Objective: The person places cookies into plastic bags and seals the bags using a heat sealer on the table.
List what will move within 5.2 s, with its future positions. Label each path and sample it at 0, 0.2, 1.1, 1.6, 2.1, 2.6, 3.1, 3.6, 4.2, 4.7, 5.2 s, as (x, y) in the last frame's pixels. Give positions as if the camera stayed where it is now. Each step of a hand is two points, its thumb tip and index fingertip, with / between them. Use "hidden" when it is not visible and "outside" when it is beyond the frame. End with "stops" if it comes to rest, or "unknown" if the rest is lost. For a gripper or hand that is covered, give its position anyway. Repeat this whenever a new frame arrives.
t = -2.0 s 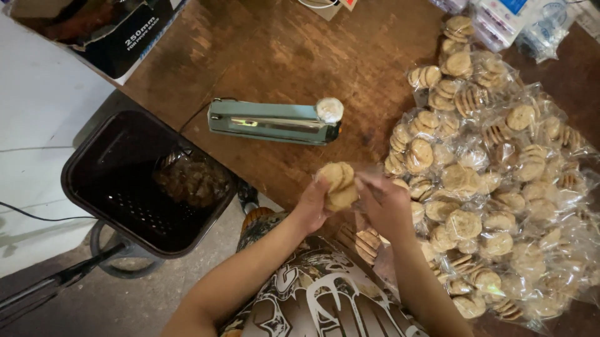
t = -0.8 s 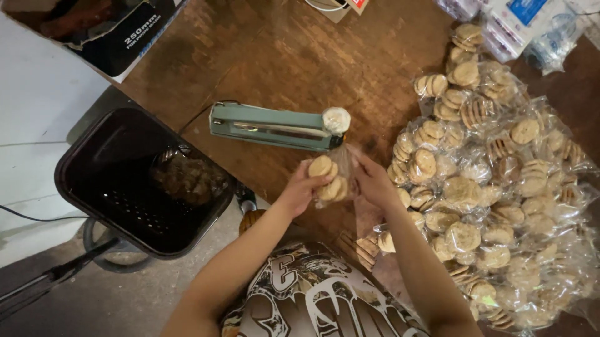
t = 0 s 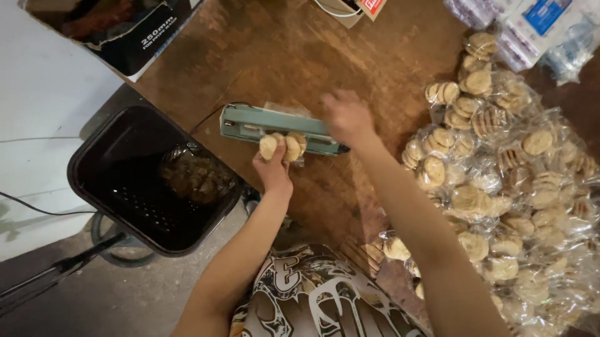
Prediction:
clear bag of cookies: (283, 146) (282, 148) (284, 149) (306, 156) (239, 193) hidden hidden hidden hidden hidden hidden
clear bag of cookies: (471, 201) (471, 201) (471, 201) (471, 201) (471, 201) (471, 201) (471, 201) (471, 201) (482, 201) (469, 183) (368, 204)
left hand: (281, 143)/(268, 146) (280, 145)/(269, 146) (282, 145)/(270, 149) (305, 156)/(289, 150) (236, 198)/(226, 187) (255, 193)/(255, 191) (276, 194)/(279, 190) (290, 195)/(292, 187) (321, 210)/(326, 198) (373, 207)/(375, 185) (353, 191)/(368, 177)
right hand: (333, 111)/(329, 98) (325, 106)/(325, 95) (326, 103)/(328, 93) (389, 104)/(387, 97) (400, 207)/(399, 200) (451, 179)/(477, 166) (474, 179)/(501, 169) (490, 186)/(516, 183) (503, 182)/(507, 180) (502, 185)/(501, 198) (382, 221)/(384, 213)

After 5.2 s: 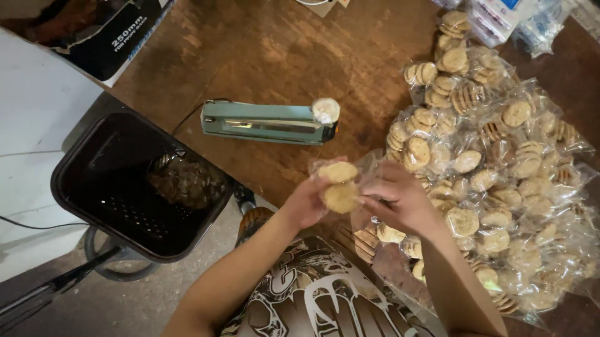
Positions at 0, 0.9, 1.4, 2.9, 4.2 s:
clear bag of cookies: (340, 185) (336, 182) (333, 184) (327, 183) (265, 147)
left hand: (327, 176)/(342, 162) (325, 173)/(338, 173) (317, 170)/(336, 174) (322, 184)/(320, 170) (259, 149)/(256, 148)
right hand: (355, 201)/(355, 192) (357, 178)/(350, 178) (358, 164)/(348, 165) (361, 162)/(347, 144) (301, 99)/(302, 77)

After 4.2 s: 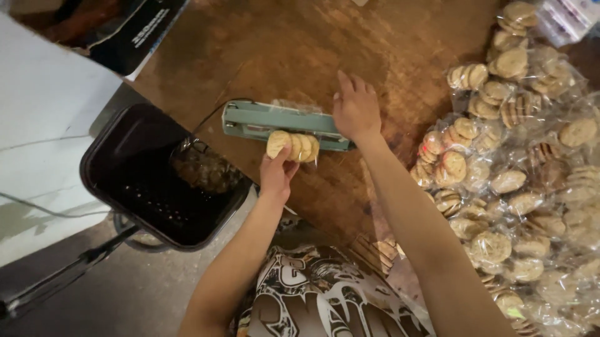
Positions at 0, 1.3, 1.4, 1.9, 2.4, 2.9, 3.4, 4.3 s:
clear bag of cookies: (293, 146) (306, 180) (294, 177) hidden hidden hidden hidden hidden
clear bag of cookies: (491, 247) (491, 247) (491, 247) (491, 247) (491, 247) (455, 203) (363, 190) (349, 193)
left hand: (286, 146)/(283, 143) (307, 189)/(296, 165) (293, 187)/(281, 164) (221, 184)/(223, 182) (286, 184)/(288, 180) (347, 195)/(345, 172) (350, 189)/(363, 178) (349, 187)/(352, 171)
right hand: (338, 96)/(342, 70) (480, 215)/(498, 200) (481, 220)/(499, 207) (519, 252)/(527, 249) (515, 251)/(524, 242) (490, 223)/(487, 215) (385, 199)/(378, 184) (384, 194)/(376, 186)

